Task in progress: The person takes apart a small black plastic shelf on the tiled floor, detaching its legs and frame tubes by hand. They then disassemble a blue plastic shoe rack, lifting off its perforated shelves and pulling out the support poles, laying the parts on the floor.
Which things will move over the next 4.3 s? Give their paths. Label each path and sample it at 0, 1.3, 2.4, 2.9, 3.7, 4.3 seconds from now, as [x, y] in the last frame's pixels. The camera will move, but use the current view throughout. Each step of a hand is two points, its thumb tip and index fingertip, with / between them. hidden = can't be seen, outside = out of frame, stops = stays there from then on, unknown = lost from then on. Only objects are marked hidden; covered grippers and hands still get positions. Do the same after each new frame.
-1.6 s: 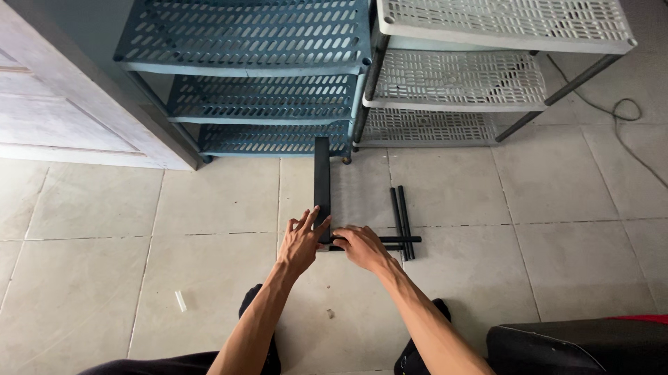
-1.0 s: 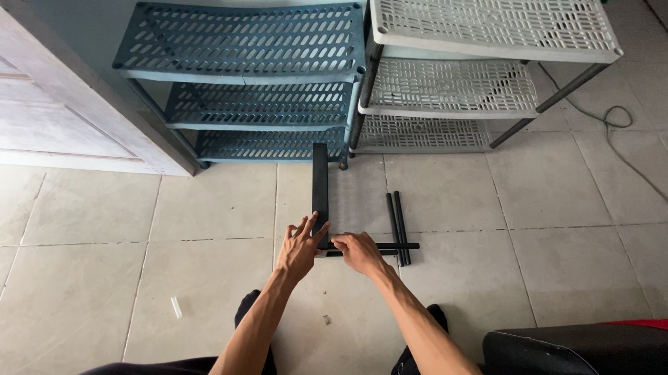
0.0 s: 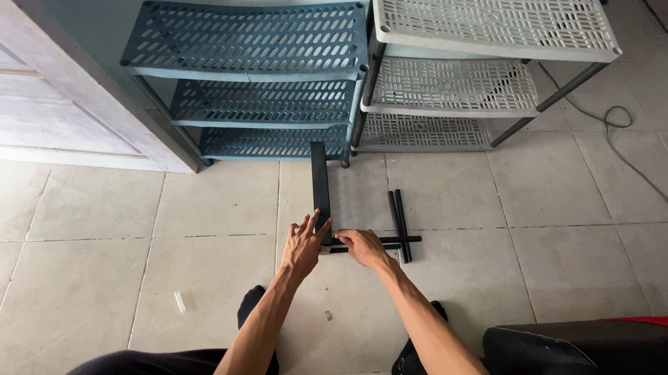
black plastic tube: [378, 240] [360, 209] [416, 225] [409, 220] stops
left hand: [321, 249]/[330, 220] [326, 189]/[327, 185] [383, 230]/[383, 219] [396, 234]/[392, 222] [384, 227]/[383, 211] [314, 219]/[309, 197]
right hand: [349, 243]/[338, 236] [387, 228]/[385, 219] [414, 234]/[418, 234] [410, 228]/[412, 228] [405, 221]/[413, 213] [363, 236]/[366, 220]

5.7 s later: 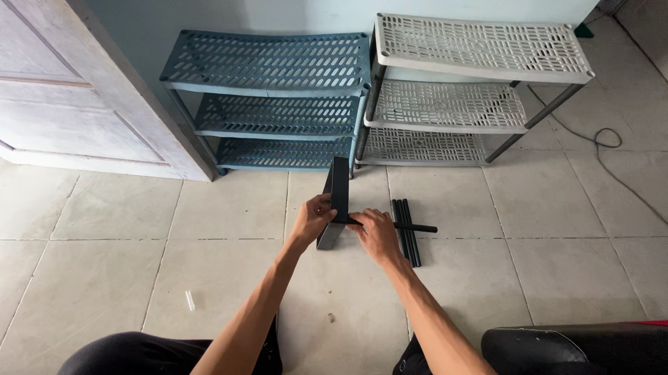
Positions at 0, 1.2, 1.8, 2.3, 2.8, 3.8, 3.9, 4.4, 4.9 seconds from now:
black plastic tube: [394, 225] [395, 225] [383, 224] [386, 229] [383, 220] [424, 227] [422, 228] [415, 229] [416, 225]
left hand: [335, 211]/[331, 196] [322, 212]/[321, 196] [331, 212]/[313, 185] [340, 207]/[333, 185] [352, 190]/[348, 192] [379, 207]/[382, 211] [381, 211]/[384, 217] [385, 218]/[385, 226] [390, 217]/[388, 223]
right hand: [347, 227]/[349, 220] [362, 224]/[347, 212] [370, 206]/[369, 200] [379, 203]/[373, 200] [371, 219]/[369, 210] [421, 226]/[423, 222] [420, 229]/[421, 224] [412, 232]/[412, 228] [415, 228]/[412, 228]

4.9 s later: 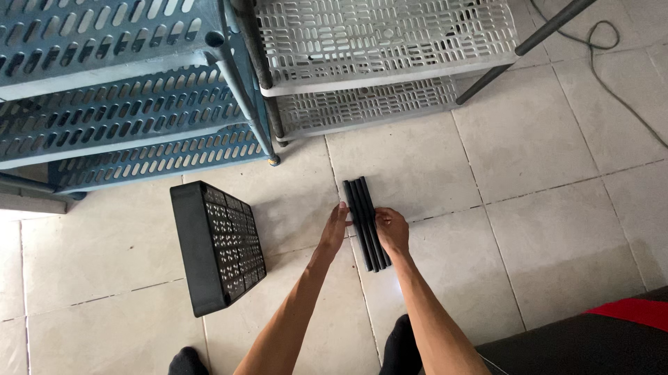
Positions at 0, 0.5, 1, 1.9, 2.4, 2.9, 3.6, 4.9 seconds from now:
black perforated shelf tray: [218, 248] [218, 248] [218, 248] [218, 248] [213, 245] [236, 221] [239, 233] [311, 235]
left hand: [342, 206]/[343, 204] [341, 204]/[341, 202] [340, 202]/[341, 201] [126, 234]/[138, 214] [154, 249]/[165, 235] [207, 258]/[189, 235] [185, 272]/[162, 225] [275, 242]/[272, 221]
right hand: [377, 214]/[374, 211] [379, 216]/[379, 208] [375, 215]/[380, 206] [195, 248]/[224, 191] [200, 244]/[246, 212] [282, 278]/[284, 252] [295, 248]/[295, 221] [342, 237]/[347, 229]

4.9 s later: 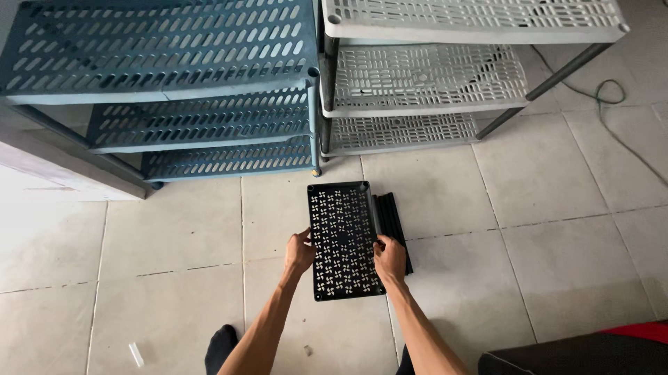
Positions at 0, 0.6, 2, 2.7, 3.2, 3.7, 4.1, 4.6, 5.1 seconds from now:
black plastic tube: [395, 227] [395, 227] [395, 227] [395, 227] [395, 229] [352, 220] [329, 231] hidden hidden
black plastic tube: [400, 229] [400, 229] [335, 229] hidden hidden hidden hidden hidden hidden
black plastic tube: [389, 226] [389, 226] [389, 226] [389, 226] [389, 226] [389, 226] [389, 226] [388, 235] [360, 213]
left hand: [312, 245]/[310, 226] [313, 239]/[307, 218] [300, 248]/[302, 239] [338, 247]/[344, 235] [339, 238]/[344, 223] [301, 237]/[304, 226] [303, 244]/[306, 233] [331, 237]/[335, 225] [311, 237]/[316, 227]
right hand: [375, 242]/[379, 236] [375, 234]/[379, 230] [337, 248]/[340, 250] [394, 242]/[404, 237] [392, 250]/[401, 246] [351, 239]/[356, 243] [333, 245]/[338, 244] [392, 247]/[398, 244] [358, 226]/[364, 226]

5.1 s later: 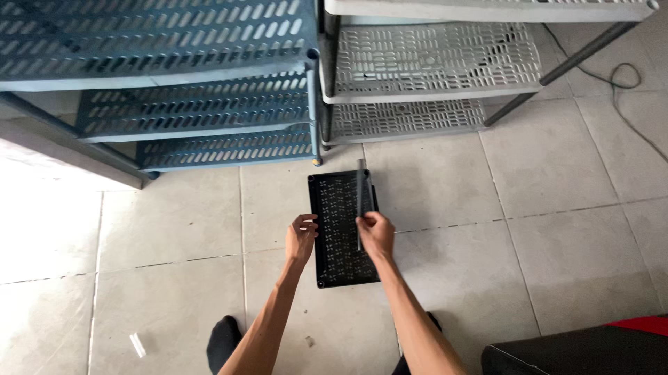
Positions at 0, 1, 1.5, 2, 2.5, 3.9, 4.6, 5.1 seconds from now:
black perforated shelf tray: [345, 228] [345, 228] [345, 228] [345, 228] [345, 228] [405, 210] [411, 208] [411, 208]
black plastic tube: [376, 203] [376, 203] [387, 224] [350, 209] [336, 221] hidden hidden hidden
left hand: [310, 228]/[315, 217] [318, 225]/[323, 218] [318, 231]/[325, 219] [308, 229]/[314, 218] [307, 236]/[310, 225] [363, 230]/[359, 205] [253, 210]/[247, 180] [169, 190]/[158, 144]
right hand: [358, 218]/[364, 217] [387, 221]/[392, 219] [385, 238]/[389, 239] [350, 225]/[354, 227] [359, 227]/[365, 223] [417, 216]/[428, 206] [315, 210]/[323, 180] [299, 175]/[311, 128]

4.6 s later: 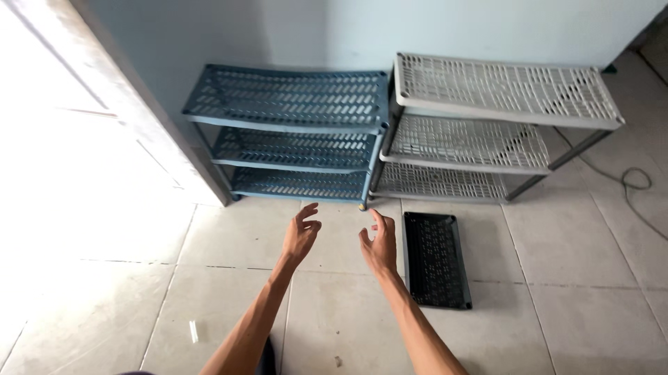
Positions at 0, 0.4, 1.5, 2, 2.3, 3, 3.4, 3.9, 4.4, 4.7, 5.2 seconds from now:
blue plastic shoe rack: [290, 130] [290, 130] [290, 130] [290, 130] [288, 142] [282, 175] [281, 194] [281, 196] [295, 199] [311, 197] [325, 198]
left hand: [318, 225]/[317, 204] [283, 192]/[282, 165] [306, 151]/[286, 119] [293, 143]/[284, 124] [293, 156]/[286, 137] [292, 198]/[283, 179] [291, 215]/[282, 196] [295, 220]/[283, 202] [307, 224]/[300, 208] [324, 221]/[318, 207] [338, 222]/[334, 206]
right hand: [363, 230]/[372, 209] [360, 198]/[372, 169] [367, 149]/[395, 123] [373, 151]/[383, 144] [380, 158]/[384, 155] [384, 197]/[386, 192] [387, 221]/[390, 217] [386, 229]/[391, 225] [405, 229]/[410, 226] [424, 230]/[426, 227] [440, 231]/[441, 224]

